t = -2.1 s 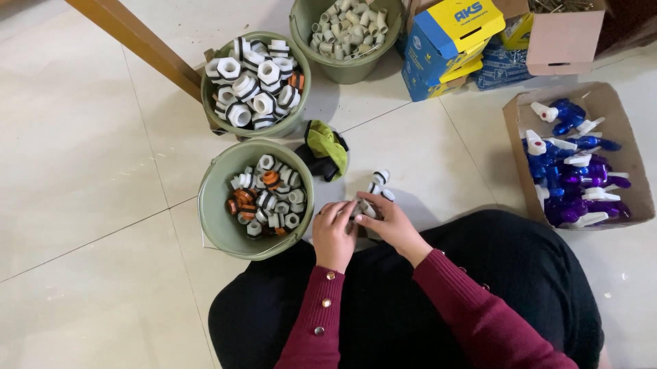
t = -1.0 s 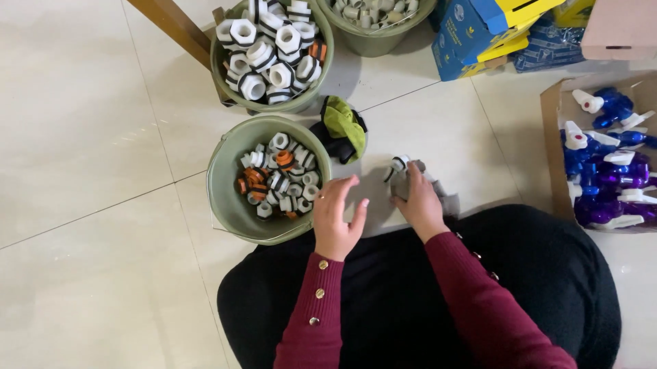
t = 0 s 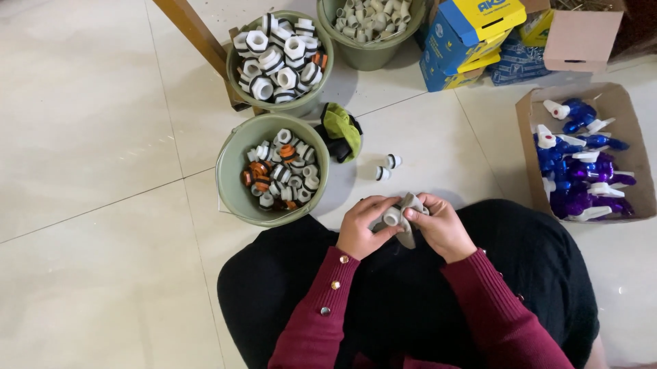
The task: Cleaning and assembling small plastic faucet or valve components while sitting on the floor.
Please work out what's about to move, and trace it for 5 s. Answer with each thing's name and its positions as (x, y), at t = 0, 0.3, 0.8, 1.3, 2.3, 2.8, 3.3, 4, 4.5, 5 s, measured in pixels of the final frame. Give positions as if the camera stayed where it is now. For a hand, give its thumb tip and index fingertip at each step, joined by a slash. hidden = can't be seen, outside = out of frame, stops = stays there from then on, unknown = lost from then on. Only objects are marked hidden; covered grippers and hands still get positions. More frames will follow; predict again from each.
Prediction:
grey cleaning cloth: (409, 220) (407, 211) (404, 203) (391, 201) (405, 197) (398, 200) (404, 200) (400, 200) (399, 192) (395, 196)
white fitting with black rings: (392, 216) (387, 206) (389, 205) (375, 185) (391, 198) (382, 188) (391, 189) (381, 188) (383, 189) (376, 190)
left hand: (403, 224)/(398, 196) (397, 212)/(392, 186) (395, 213)/(393, 193) (384, 193)/(376, 170) (396, 207)/(392, 184) (388, 197)/(380, 175) (394, 196)/(390, 176) (389, 199)/(379, 176) (391, 198)/(384, 175) (388, 197)/(375, 176)
right hand: (395, 212)/(408, 209) (407, 191)/(404, 192) (396, 188)/(401, 184) (386, 191)/(390, 186) (402, 182)/(405, 180) (395, 185)/(399, 182) (408, 178)/(408, 176) (405, 182)/(410, 179) (415, 176)/(408, 169) (382, 189)/(390, 186)

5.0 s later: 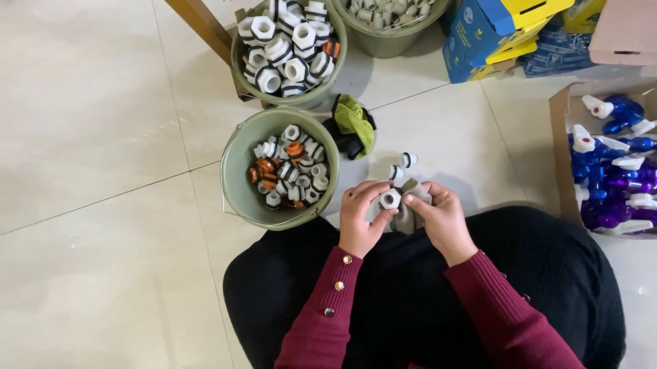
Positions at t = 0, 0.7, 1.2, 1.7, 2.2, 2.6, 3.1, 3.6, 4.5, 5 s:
grey cleaning cloth: (411, 205) (395, 178) (394, 199) (402, 221) (414, 226) (421, 208) (403, 210) (408, 208) (409, 206) (402, 212)
white fitting with black rings: (395, 173) (388, 183) (384, 189) (390, 210) (400, 208) (386, 193) (387, 198) (396, 193) (397, 196) (382, 193)
left hand: (402, 208)/(390, 185) (372, 184)/(374, 201) (377, 199)/(379, 181) (384, 213)/(390, 194) (401, 216)/(404, 192) (378, 197)/(388, 180) (400, 204)/(395, 192) (403, 207)/(399, 184) (396, 200)/(381, 182) (379, 192)/(392, 178)
right hand: (396, 197)/(406, 193) (399, 190)/(381, 167) (384, 201)/(395, 183) (403, 224)/(403, 211) (409, 205)/(408, 199) (438, 196)/(445, 180) (396, 201)/(396, 198) (405, 187)/(403, 189) (405, 192)/(408, 185) (391, 202)/(394, 195)

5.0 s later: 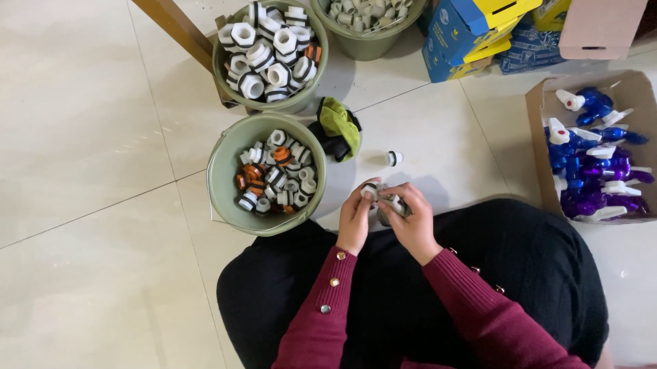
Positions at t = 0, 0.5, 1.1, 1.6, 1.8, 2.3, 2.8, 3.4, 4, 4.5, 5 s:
grey cleaning cloth: (390, 209) (379, 209) (379, 201) (382, 199) (384, 205) (394, 219) (397, 200) (394, 192) (402, 204) (402, 181) (387, 168)
white fitting with black rings: (370, 192) (370, 202) hidden hidden hidden (380, 202) (386, 198) (380, 192) (387, 204) (344, 184) (306, 166)
left hand: (366, 191)/(379, 176) (373, 198)/(383, 201) (368, 189)/(380, 201) (374, 194)/(384, 205) (376, 201)/(380, 207) (389, 205)/(383, 211) (387, 202)/(382, 208) (381, 198)/(377, 195) (392, 207)/(379, 208) (320, 184)/(306, 170) (346, 191)/(348, 173)
right hand: (378, 199)/(381, 193) (376, 201)/(369, 186) (375, 208)/(370, 186) (378, 196)/(377, 185) (382, 191)/(379, 185) (387, 187)/(392, 197) (387, 183)/(400, 185) (390, 183)/(384, 174) (392, 168)/(397, 184) (399, 164)/(412, 143) (378, 167)/(386, 170)

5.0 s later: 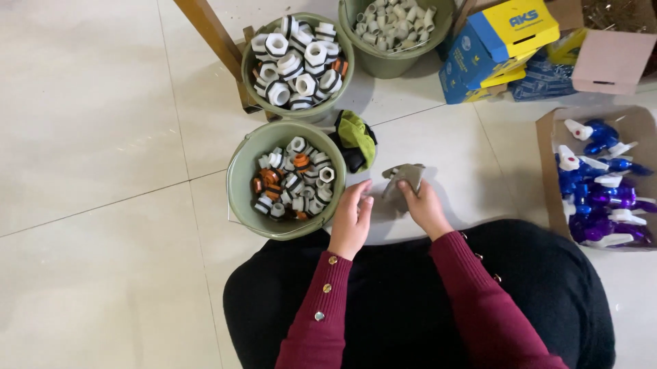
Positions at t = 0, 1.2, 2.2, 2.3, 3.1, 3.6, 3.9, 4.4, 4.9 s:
grey cleaning cloth: (404, 180) (424, 216) (410, 218) (422, 206) (418, 212) (418, 216) (420, 223) (420, 222) (418, 204)
white fitting with black rings: hidden (386, 206) (379, 196) (384, 197) (404, 224) (400, 223) (402, 218) (399, 222) (379, 207)
left hand: (369, 198)/(371, 181) (399, 216)/(390, 215) (384, 204)/(381, 196) (386, 202)/(387, 196) (420, 231)/(411, 223) (417, 231)/(403, 229) (408, 222)/(410, 222) (408, 224)/(398, 215) (377, 200)/(393, 197)
right hand: (396, 179)/(403, 183) (431, 208)/(423, 200) (420, 207)/(409, 205) (453, 204)/(441, 203) (408, 192)/(410, 204) (400, 193)/(404, 204) (412, 183)/(401, 198) (411, 195)/(418, 216) (413, 192)/(415, 185)

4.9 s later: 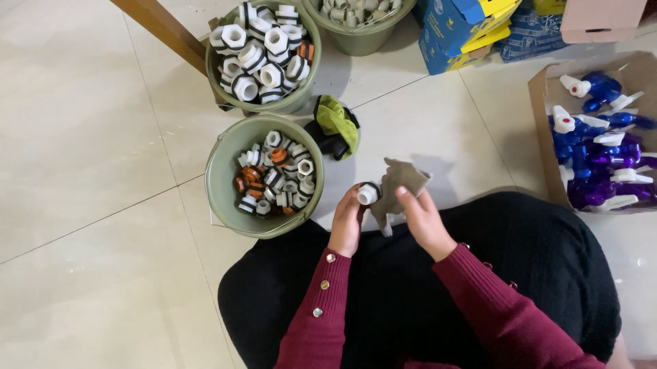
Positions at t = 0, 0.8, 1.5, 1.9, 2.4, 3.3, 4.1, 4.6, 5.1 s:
grey cleaning cloth: (398, 190) (386, 210) (388, 222) (401, 217) (504, 163) (477, 170) (389, 217) stops
white fitting with black rings: (368, 194) (351, 203) (364, 211) (378, 216) hidden hidden hidden hidden hidden
shallow cardboard tray: (597, 135) (597, 135) (597, 135) (597, 135) (616, 142) (580, 141) (540, 158) (524, 142) (522, 144)
pile of blue and purple plastic faucets: (601, 142) (601, 142) (601, 142) (601, 142) (611, 153) (577, 150) (540, 162) (525, 146) (523, 147)
left hand: (355, 190)/(373, 185) (348, 196)/(358, 189) (357, 194)/(368, 205) (372, 217)/(379, 202) (371, 206)/(372, 191) (389, 210)/(390, 205) (369, 195)/(383, 188) stops
right hand: (390, 179)/(395, 169) (390, 195)/(391, 185) (375, 215)/(372, 212) (402, 184)/(394, 191) (506, 142)/(545, 108) (480, 152)/(493, 137) (390, 190)/(385, 179) (601, 174)/(592, 184) (610, 160)/(593, 176)

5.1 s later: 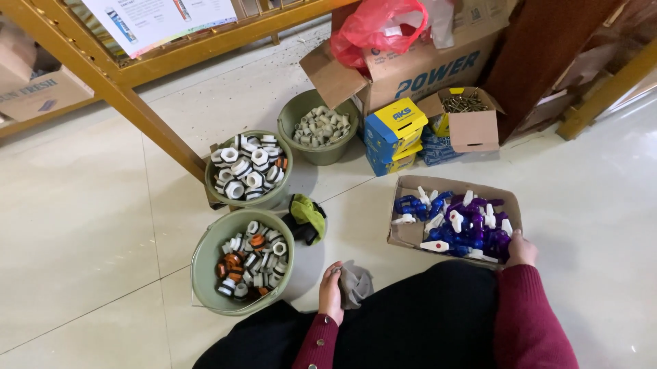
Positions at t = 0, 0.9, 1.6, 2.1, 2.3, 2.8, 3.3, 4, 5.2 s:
shallow cardboard tray: (455, 222) (452, 215) (440, 214) (433, 213) (426, 212) (416, 211) (399, 207) (399, 206) (479, 197)
pile of blue and purple plastic faucets: (456, 224) (455, 218) (425, 218) (426, 218) (419, 217) (400, 220) (352, 240) stops
right hand: (519, 229)/(515, 244) (523, 222)/(522, 219) (505, 215)/(511, 205) (495, 214)/(503, 201) (484, 214)/(492, 199) (463, 220)/(464, 192) (445, 221)/(442, 190) (455, 229)/(437, 205) (533, 247)/(541, 219)

